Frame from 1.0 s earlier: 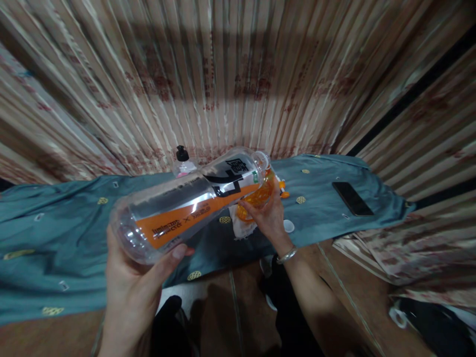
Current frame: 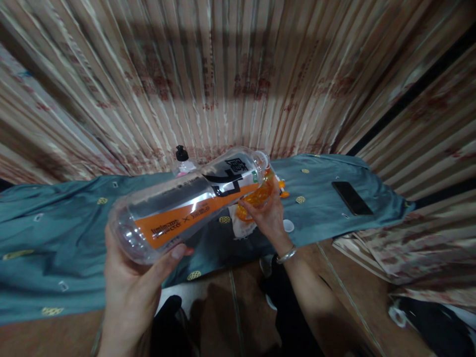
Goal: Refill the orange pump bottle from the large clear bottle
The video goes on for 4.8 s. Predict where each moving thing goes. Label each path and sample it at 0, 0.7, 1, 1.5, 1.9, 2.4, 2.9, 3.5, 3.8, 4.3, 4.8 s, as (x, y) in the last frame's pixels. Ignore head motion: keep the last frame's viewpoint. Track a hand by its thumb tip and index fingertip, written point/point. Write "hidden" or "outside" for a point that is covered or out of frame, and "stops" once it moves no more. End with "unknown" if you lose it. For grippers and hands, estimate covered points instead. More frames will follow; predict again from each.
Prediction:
left hand: (185, 242)/(154, 208) (188, 240)/(145, 199) (187, 240)/(142, 199) (186, 241)/(152, 209) (187, 241)/(152, 208) (186, 241)/(153, 211) (188, 240)/(153, 212) (185, 241)/(155, 212) (187, 240)/(159, 213) (187, 241)/(154, 212) (190, 237)/(156, 210)

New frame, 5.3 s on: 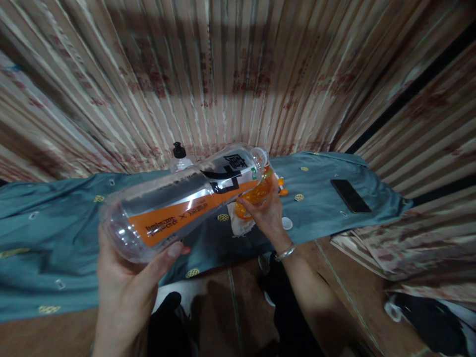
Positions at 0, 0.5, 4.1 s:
large clear bottle with orange label: (184, 202) (184, 203) (175, 195)
left hand: (184, 236)/(152, 207) (184, 236)/(152, 209) (152, 218)/(162, 212)
right hand: (236, 198)/(271, 171) (236, 198)/(268, 172) (151, 216)/(176, 196)

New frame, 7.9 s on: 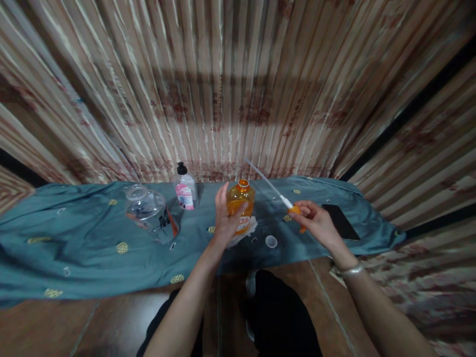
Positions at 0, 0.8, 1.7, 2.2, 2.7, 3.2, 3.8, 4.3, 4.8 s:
orange soap bottle: (241, 203) (242, 203) (243, 204) (240, 206) (241, 207) (240, 206) (240, 204) (234, 205) (227, 207)
orange pump head with tube: (295, 211) (371, 179) (247, 170) (246, 175) (245, 178) (248, 175) (247, 175) (239, 176) (229, 175)
white tissue: (245, 230) (245, 230) (245, 230) (245, 230) (245, 230) (245, 230) (245, 230) (241, 233) (235, 233)
left hand: (246, 202)/(229, 184) (245, 199)/(238, 188) (251, 208)/(240, 188) (233, 206)/(225, 194) (237, 206)/(231, 195) (238, 204)/(232, 194) (244, 202)/(239, 194) (239, 202)/(234, 193) unknown
right hand: (286, 211)/(290, 207) (402, 172)/(375, 201) (251, 177)/(246, 166) (248, 181)/(241, 171) (237, 172)/(239, 165) (259, 207)/(256, 204) (253, 214)/(242, 205) (248, 213)/(237, 206) (240, 226)/(241, 207)

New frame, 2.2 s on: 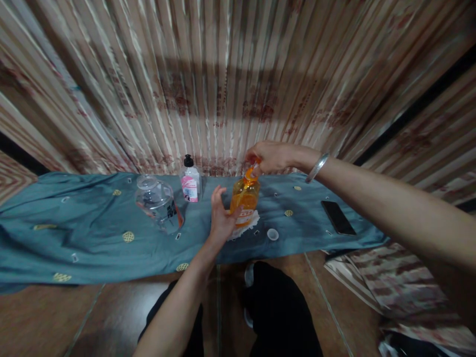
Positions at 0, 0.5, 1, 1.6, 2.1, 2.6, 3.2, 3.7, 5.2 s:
orange soap bottle: (245, 199) (245, 200) (244, 200) (243, 198) (238, 199) (231, 200) (222, 202) (230, 204) (231, 204)
orange pump head with tube: (252, 169) (252, 172) (253, 170) (253, 169) (245, 170) (235, 169) (223, 168) (239, 175) (232, 173)
white tissue: (247, 224) (247, 224) (247, 224) (247, 224) (244, 225) (237, 226) (257, 208) (258, 190) (249, 188)
left hand: (237, 200)/(228, 188) (241, 199)/(234, 189) (241, 198)/(235, 188) (247, 197)/(242, 188) (243, 196)/(237, 187) unknown
right hand: (253, 175)/(246, 166) (243, 166)/(244, 159) (261, 202)/(258, 199) (254, 208)/(244, 199) (250, 207)/(239, 200) (242, 219)/(243, 202) (257, 206)/(261, 210) (255, 190)/(256, 185) (234, 176)/(232, 174)

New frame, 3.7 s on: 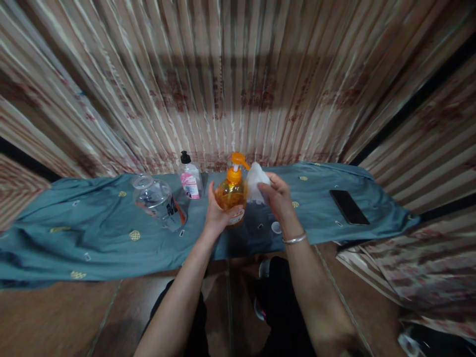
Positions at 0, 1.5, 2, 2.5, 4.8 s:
white tissue: (256, 182) (247, 181) (244, 179) (242, 183) hidden
left hand: (240, 202)/(215, 178) (244, 193)/(214, 169) (243, 192)/(210, 169) unknown
right hand: (255, 183)/(256, 178) (232, 170)/(230, 168) (229, 166)/(231, 166) (240, 196)/(234, 186) (224, 186)/(225, 174)

